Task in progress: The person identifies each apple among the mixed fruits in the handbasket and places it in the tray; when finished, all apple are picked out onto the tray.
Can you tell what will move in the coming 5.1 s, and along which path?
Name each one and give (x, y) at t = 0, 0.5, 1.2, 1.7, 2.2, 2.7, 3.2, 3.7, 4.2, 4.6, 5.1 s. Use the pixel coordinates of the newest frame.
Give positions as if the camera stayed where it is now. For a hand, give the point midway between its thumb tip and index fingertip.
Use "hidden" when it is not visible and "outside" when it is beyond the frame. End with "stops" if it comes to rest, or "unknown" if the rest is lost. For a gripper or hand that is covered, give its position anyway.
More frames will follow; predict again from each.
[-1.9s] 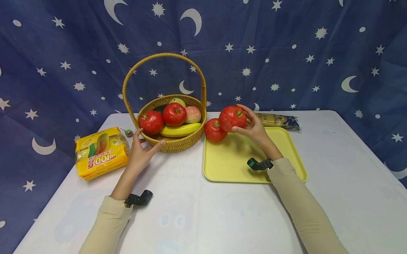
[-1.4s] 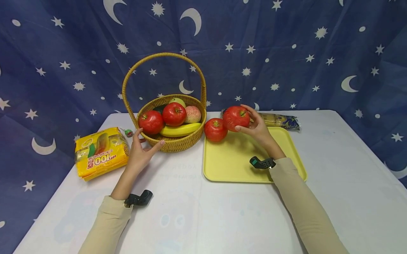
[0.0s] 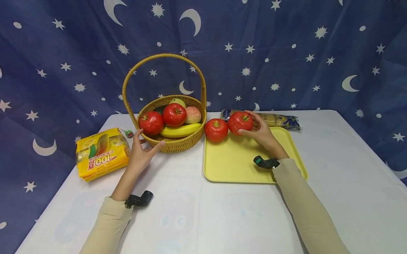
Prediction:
right hand: (242, 120) (243, 122) (242, 124) (244, 124) (243, 125) (244, 122) (245, 116) (243, 114) (234, 118) (223, 123) (211, 130)

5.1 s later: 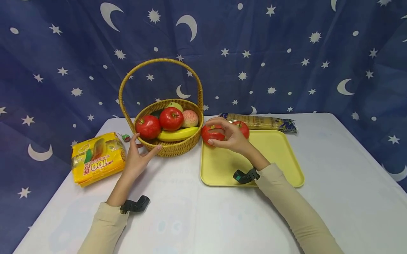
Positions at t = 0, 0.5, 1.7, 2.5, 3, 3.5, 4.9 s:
right hand: (207, 133) (199, 131) (182, 122) (176, 118) (172, 117) (168, 120) (171, 120)

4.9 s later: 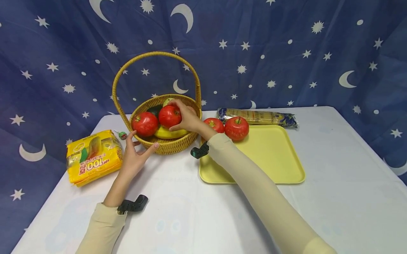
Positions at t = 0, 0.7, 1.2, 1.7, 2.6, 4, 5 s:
red apple: (170, 116) (169, 121) (170, 122) (170, 124) (171, 123) (177, 124) (183, 128)
right hand: (168, 117) (164, 118) (165, 121) (167, 123) (168, 122) (173, 120) (179, 126)

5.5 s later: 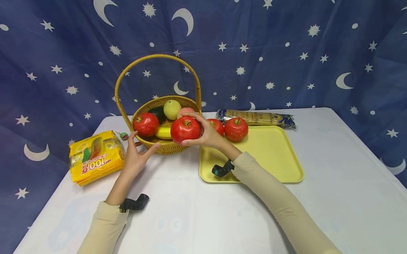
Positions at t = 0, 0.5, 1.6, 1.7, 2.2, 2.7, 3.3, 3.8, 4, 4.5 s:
red apple: (186, 131) (190, 132) (202, 138) (202, 139) (205, 142) (206, 147) (210, 151) (211, 153) stops
right hand: (183, 128) (187, 130) (198, 135) (198, 136) (201, 140) (202, 145) (206, 149) (207, 151) stops

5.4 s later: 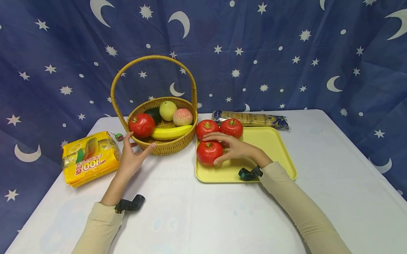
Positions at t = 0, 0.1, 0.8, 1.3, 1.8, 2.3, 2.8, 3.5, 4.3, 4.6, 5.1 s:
right hand: (209, 152) (209, 152) (209, 151) (211, 147) (214, 144) (215, 142) (209, 144) (196, 143) (185, 146) (178, 145) (167, 147)

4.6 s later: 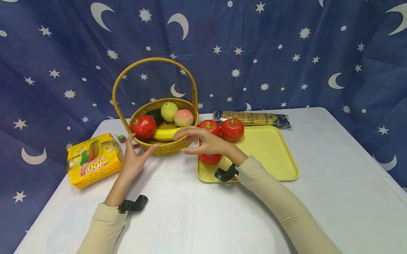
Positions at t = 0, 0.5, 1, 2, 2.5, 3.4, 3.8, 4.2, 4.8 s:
right hand: (179, 146) (168, 148) (162, 147) (157, 134) (156, 131) (151, 126) (147, 127) (144, 127) (143, 129)

